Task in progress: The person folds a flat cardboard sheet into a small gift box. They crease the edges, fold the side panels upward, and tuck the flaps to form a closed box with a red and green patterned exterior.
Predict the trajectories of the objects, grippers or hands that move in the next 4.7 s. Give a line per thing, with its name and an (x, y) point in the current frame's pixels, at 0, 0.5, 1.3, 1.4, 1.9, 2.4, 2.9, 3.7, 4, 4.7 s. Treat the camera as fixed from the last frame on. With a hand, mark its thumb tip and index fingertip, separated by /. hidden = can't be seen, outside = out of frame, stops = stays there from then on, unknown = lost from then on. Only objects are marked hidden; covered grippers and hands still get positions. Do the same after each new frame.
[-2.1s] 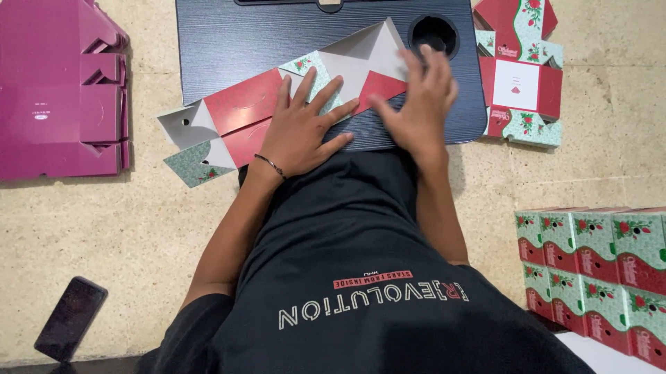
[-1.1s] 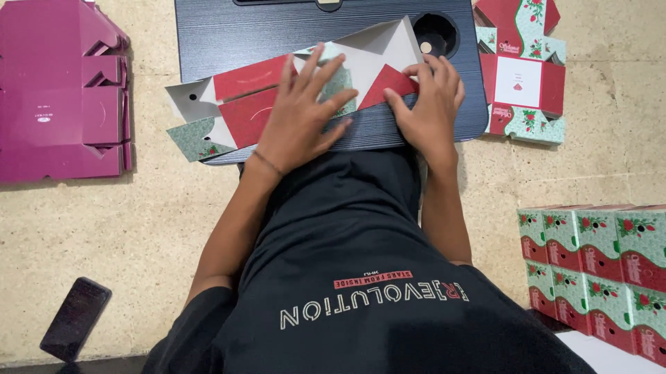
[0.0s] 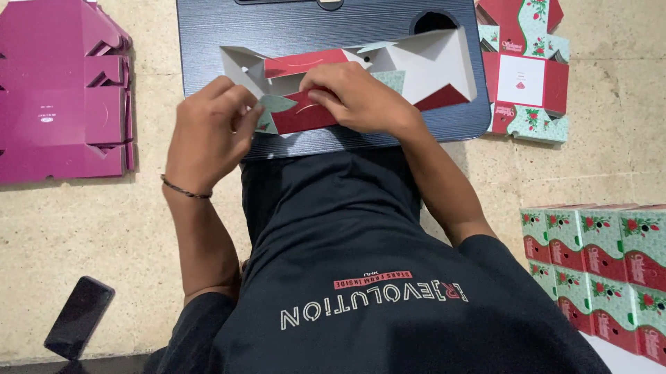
red and green cardboard gift box: (338, 83) (350, 86) (358, 92) (358, 93) (364, 94) (358, 94) (361, 76) (309, 72) (317, 65) (313, 56)
left hand: (258, 108)/(244, 118) (273, 100)/(269, 107) (275, 99)/(270, 109) (277, 99)/(271, 109) (293, 110)/(290, 117) (320, 114)/(316, 118) (331, 114)/(329, 117) (256, 77)/(255, 84) (263, 97)/(287, 75) (299, 82)/(285, 78)
right hand: (311, 94)/(306, 98) (314, 98)/(306, 106) (319, 107)/(316, 111) (321, 106)/(318, 109) (319, 107)/(315, 110) (380, 123)/(374, 109) (368, 97)/(371, 97) (359, 66)/(364, 61) (307, 135)/(320, 114) (381, 69)/(373, 69)

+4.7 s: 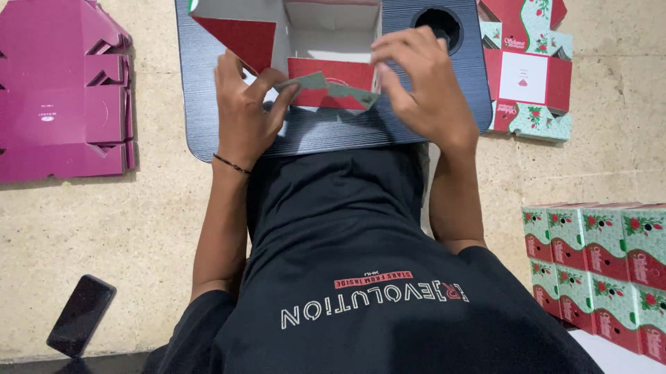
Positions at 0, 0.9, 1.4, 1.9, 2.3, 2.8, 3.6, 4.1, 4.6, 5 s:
red and green cardboard gift box: (312, 54) (315, 60) (336, 63) (343, 64) (340, 60) (341, 61) (345, 61) (336, 72) stops
left hand: (298, 80)/(285, 76) (301, 88)/(285, 95) (316, 93)/(323, 83) (308, 86)/(320, 66) (315, 90)/(328, 66) (319, 92)/(326, 91) (315, 86)/(324, 80) (287, 101)/(270, 54) (274, 68)/(271, 83) (276, 79)/(274, 88)
right hand: (382, 67)/(373, 67) (343, 80)/(343, 90) (330, 69)/(330, 76) (366, 84)/(375, 90) (357, 82)/(362, 86) (367, 81)/(369, 84) (350, 95)/(354, 85) (368, 70)/(403, 38) (371, 50)/(386, 58) (369, 64)/(386, 60)

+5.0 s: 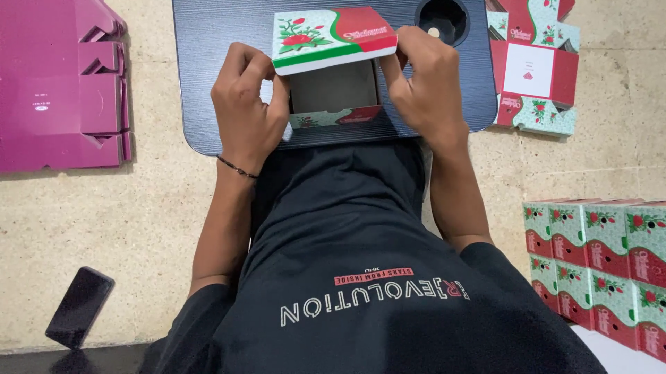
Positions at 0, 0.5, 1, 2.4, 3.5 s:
left hand: (275, 70)/(273, 79) (277, 84)/(273, 87) (273, 84)/(271, 85) (291, 82)/(297, 83) (323, 131)/(291, 70)
right hand: (372, 54)/(390, 51) (369, 63)/(384, 66) (375, 58)/(399, 73) (381, 73)/(378, 69) (389, 103)/(400, 74)

